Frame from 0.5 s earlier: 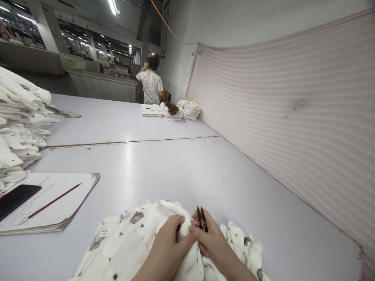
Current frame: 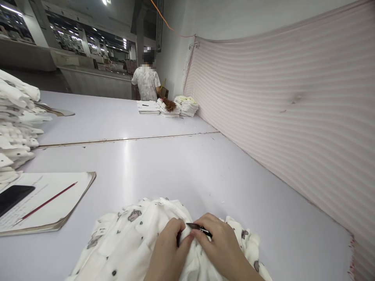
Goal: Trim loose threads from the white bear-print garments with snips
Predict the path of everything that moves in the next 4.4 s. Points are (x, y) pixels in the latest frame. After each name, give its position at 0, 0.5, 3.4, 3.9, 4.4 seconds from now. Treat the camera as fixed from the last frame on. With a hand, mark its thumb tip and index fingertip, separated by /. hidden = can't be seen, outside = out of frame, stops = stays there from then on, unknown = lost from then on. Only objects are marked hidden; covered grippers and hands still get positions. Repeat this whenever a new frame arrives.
bundle of white bear-print garments: (152, 242) (152, 243) (160, 261) (159, 256) (151, 261)
black thread snips: (199, 229) (198, 231) (218, 247) (188, 211) (180, 238)
right hand: (197, 229)/(192, 232) (196, 229)/(193, 233) (209, 247)/(208, 256) (182, 222)/(183, 215) (167, 254)/(172, 241)

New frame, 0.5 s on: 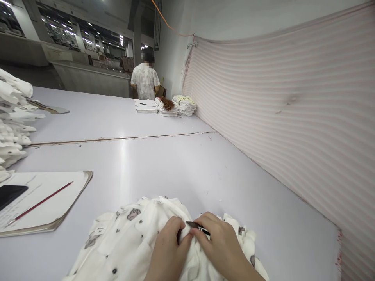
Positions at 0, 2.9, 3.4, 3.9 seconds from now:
bundle of white bear-print garments: (152, 240) (160, 258) (159, 253) (152, 258)
black thread snips: (198, 228) (217, 243) (188, 209) (180, 235)
right hand: (196, 226)/(193, 230) (209, 243)/(207, 252) (182, 220)/(182, 213) (168, 250)/(173, 238)

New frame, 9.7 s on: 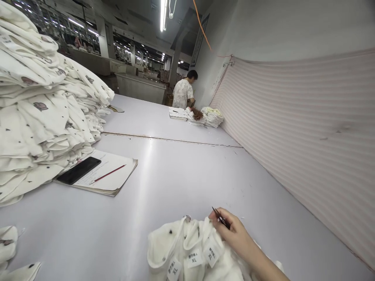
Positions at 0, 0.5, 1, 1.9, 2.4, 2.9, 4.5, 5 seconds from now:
bundle of white bear-print garments: (193, 251) (191, 249) (194, 244) (187, 254) (185, 257) (182, 259) (187, 249) (175, 245)
black thread snips: (220, 218) (224, 217) (198, 235) (191, 243) (191, 243) (189, 241) (194, 212) (190, 213)
right hand: (212, 217)/(209, 221) (217, 221)/(217, 221) (191, 241)/(195, 243) (199, 245)/(194, 240) (200, 245)/(199, 247) (198, 239)/(196, 245) (189, 217)/(191, 216) (188, 217)/(186, 213)

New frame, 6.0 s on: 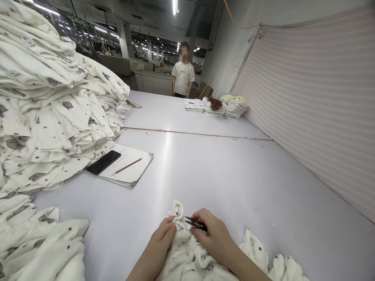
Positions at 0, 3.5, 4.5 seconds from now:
bundle of white bear-print garments: (187, 254) (247, 244) hidden
black thread snips: (196, 224) hidden (94, 182)
red pencil: (128, 166) (128, 166) (135, 158)

